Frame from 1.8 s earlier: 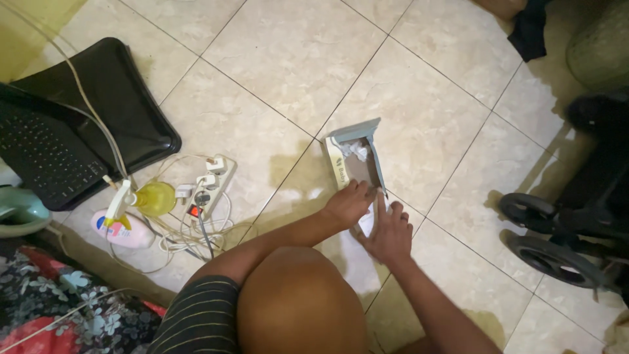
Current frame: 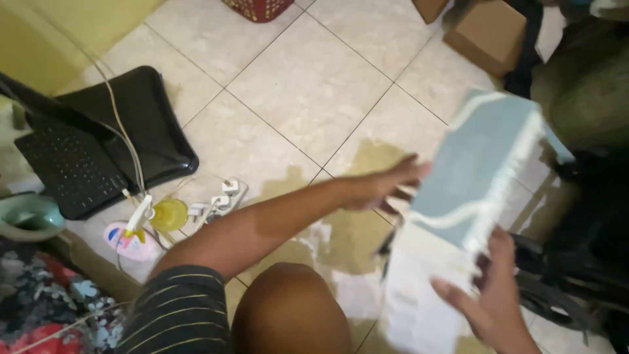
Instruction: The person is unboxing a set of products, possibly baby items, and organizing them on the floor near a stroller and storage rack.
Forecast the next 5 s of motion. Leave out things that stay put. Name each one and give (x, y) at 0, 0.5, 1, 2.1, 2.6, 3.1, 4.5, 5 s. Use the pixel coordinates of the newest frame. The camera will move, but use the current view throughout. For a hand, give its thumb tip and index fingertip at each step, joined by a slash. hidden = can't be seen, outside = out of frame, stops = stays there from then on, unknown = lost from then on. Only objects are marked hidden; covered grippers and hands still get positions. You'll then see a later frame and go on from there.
blue-gray and cream baby product box: (462, 206) (474, 295) (461, 307) (489, 347) (482, 348) (498, 333) (428, 349) outside
left hand: (419, 170)/(410, 157) (455, 300)/(419, 250) (434, 307)/(419, 278) outside/(458, 312) unknown

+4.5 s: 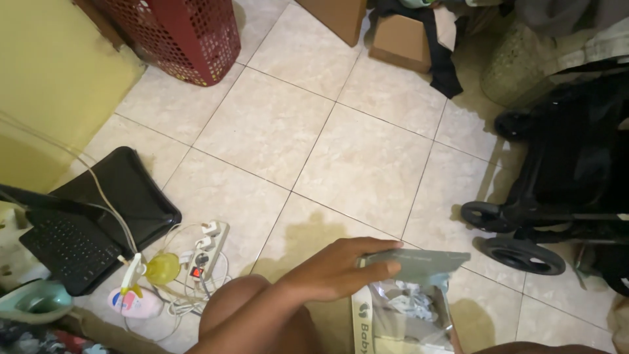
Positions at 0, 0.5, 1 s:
blue-gray and cream baby product box: (405, 315) (409, 330) (406, 301)
left hand: (396, 268)/(398, 243) (406, 305)/(402, 285) (405, 249)/(389, 222)

